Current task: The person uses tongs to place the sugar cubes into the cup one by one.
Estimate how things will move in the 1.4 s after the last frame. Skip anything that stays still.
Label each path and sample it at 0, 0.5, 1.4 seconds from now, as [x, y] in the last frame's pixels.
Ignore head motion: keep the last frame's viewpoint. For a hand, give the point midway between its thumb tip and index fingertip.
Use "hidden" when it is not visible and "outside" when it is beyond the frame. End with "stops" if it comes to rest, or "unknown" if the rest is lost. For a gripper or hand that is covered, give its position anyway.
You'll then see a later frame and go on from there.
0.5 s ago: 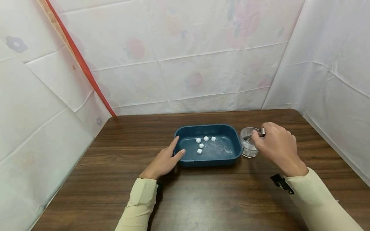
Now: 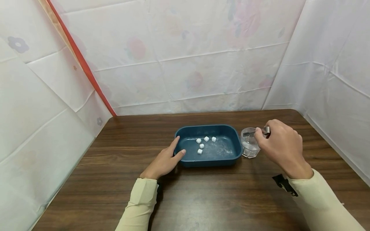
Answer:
metal tongs: [256, 132] [253, 131] [235, 138]
right hand: [260, 134] [257, 132] [237, 139]

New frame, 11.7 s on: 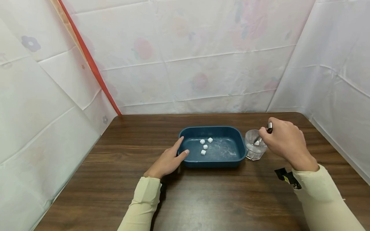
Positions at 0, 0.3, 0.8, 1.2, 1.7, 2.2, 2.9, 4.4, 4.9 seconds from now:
metal tongs: [262, 135] [260, 137] [258, 140] [256, 141] [256, 141] [256, 139] [257, 135] [247, 136] [238, 138]
right hand: [266, 133] [263, 136] [261, 138] [260, 138] [260, 138] [262, 137] [265, 134] [253, 135] [241, 140]

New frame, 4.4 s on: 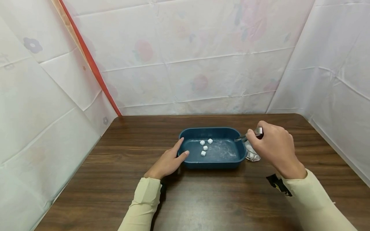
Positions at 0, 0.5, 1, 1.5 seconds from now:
metal tongs: [246, 137] [238, 139] [229, 146] hidden
right hand: [253, 136] [241, 140] [232, 147] unknown

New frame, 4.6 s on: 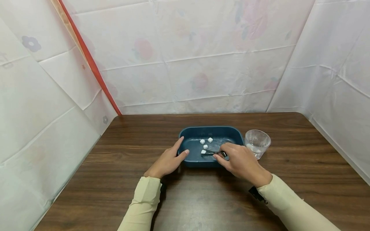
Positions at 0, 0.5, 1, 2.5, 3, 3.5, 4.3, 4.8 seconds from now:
metal tongs: [213, 153] [213, 154] [213, 154] [216, 153] [217, 152] [217, 152] [220, 150] [223, 148]
white sugar cube: [204, 152] [203, 152] [203, 152] [207, 151] [209, 150] [210, 151] [213, 149] [215, 147]
right hand: [214, 159] [213, 159] [214, 160] [217, 157] [218, 156] [218, 156] [221, 153] [225, 151]

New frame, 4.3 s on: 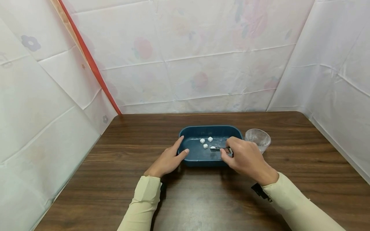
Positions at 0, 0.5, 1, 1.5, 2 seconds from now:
metal tongs: [220, 150] [223, 147] [226, 145] [230, 142] hidden
white sugar cube: [213, 148] [215, 146] [218, 144] [221, 141] hidden
right hand: [221, 153] [225, 150] [228, 148] [232, 145] unknown

